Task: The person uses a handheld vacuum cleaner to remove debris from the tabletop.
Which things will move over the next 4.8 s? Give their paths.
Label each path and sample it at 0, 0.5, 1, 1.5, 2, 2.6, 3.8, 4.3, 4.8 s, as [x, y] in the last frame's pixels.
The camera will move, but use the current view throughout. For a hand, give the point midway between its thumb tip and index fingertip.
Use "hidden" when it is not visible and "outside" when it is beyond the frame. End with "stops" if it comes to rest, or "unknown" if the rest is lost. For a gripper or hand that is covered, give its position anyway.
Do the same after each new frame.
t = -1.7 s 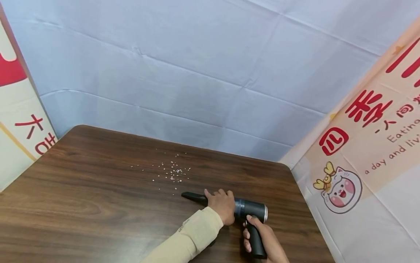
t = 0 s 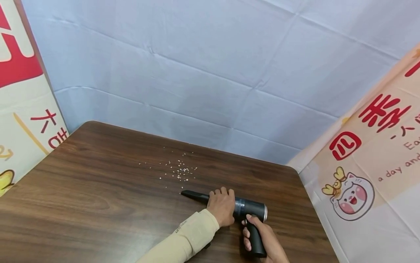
black handheld vacuum cleaner: [242, 207] [240, 207] [239, 206] [238, 203] [238, 201] [236, 198] [237, 198] [244, 203] [243, 201]
left hand: [235, 208] [233, 207] [232, 205] [233, 201] [234, 198] [234, 193] [233, 193] [240, 200] [240, 197]
right hand: [249, 219] [246, 218] [245, 216] [243, 214] [242, 212] [240, 207] [241, 208] [248, 214] [247, 212]

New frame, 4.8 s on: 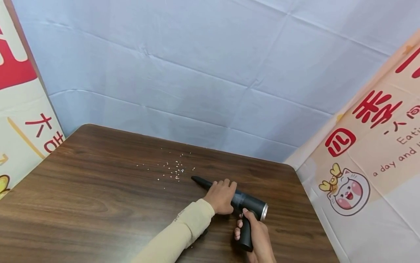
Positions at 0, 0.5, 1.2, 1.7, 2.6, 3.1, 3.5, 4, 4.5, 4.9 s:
black handheld vacuum cleaner: [241, 200] [238, 197] [236, 193] [235, 192] [234, 197] [231, 197] [228, 195] [226, 194] stops
left hand: [238, 196] [235, 192] [234, 188] [233, 187] [230, 193] [227, 194] [225, 191] [223, 189] stops
right hand: [246, 211] [242, 206] [239, 203] [238, 202] [239, 209] [237, 208] [234, 206] [231, 205] stops

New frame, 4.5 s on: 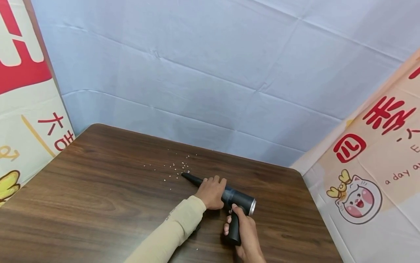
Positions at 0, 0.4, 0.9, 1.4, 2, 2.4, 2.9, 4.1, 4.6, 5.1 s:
black handheld vacuum cleaner: [230, 197] [231, 196] [235, 197] [234, 195] [233, 193] [231, 191] [228, 190] [228, 188] stops
left hand: [228, 191] [229, 191] [233, 193] [232, 189] [231, 187] [229, 185] [227, 184] [227, 181] stops
right hand: [235, 206] [235, 206] [240, 208] [238, 205] [236, 203] [235, 201] [232, 199] [232, 196] [232, 194] [231, 192]

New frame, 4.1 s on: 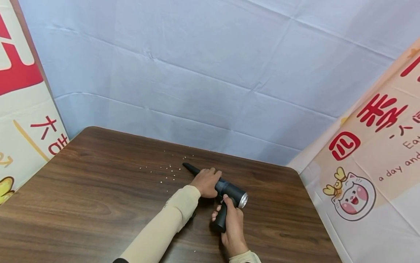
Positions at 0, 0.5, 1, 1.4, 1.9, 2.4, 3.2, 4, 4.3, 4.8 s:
black handheld vacuum cleaner: [224, 188] [225, 187] [223, 186] [222, 184] [221, 183] [222, 181] [226, 181] [223, 179] [223, 181] [230, 190]
right hand: [228, 196] [229, 194] [227, 192] [226, 191] [225, 190] [225, 189] [229, 189] [227, 186] [228, 189] [236, 200]

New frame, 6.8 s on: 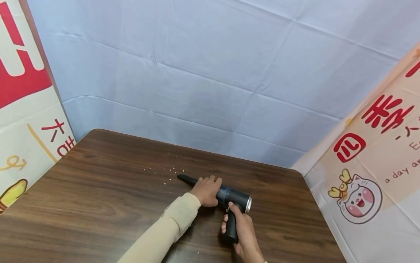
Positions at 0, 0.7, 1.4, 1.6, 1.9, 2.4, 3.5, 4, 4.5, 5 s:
left hand: [224, 190] [226, 187] [226, 192] [225, 195] [225, 197] [223, 199] [216, 194] [217, 193] stops

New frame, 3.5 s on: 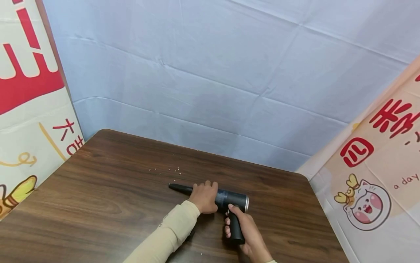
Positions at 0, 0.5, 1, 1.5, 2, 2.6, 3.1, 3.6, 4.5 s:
black handheld vacuum cleaner: [224, 199] [224, 199] [225, 199] [225, 198] [224, 196] [222, 192] stops
left hand: [220, 196] [221, 195] [222, 195] [223, 193] [223, 191] [220, 187] stops
right hand: [232, 210] [231, 211] [231, 210] [231, 208] [230, 205] [227, 202] stops

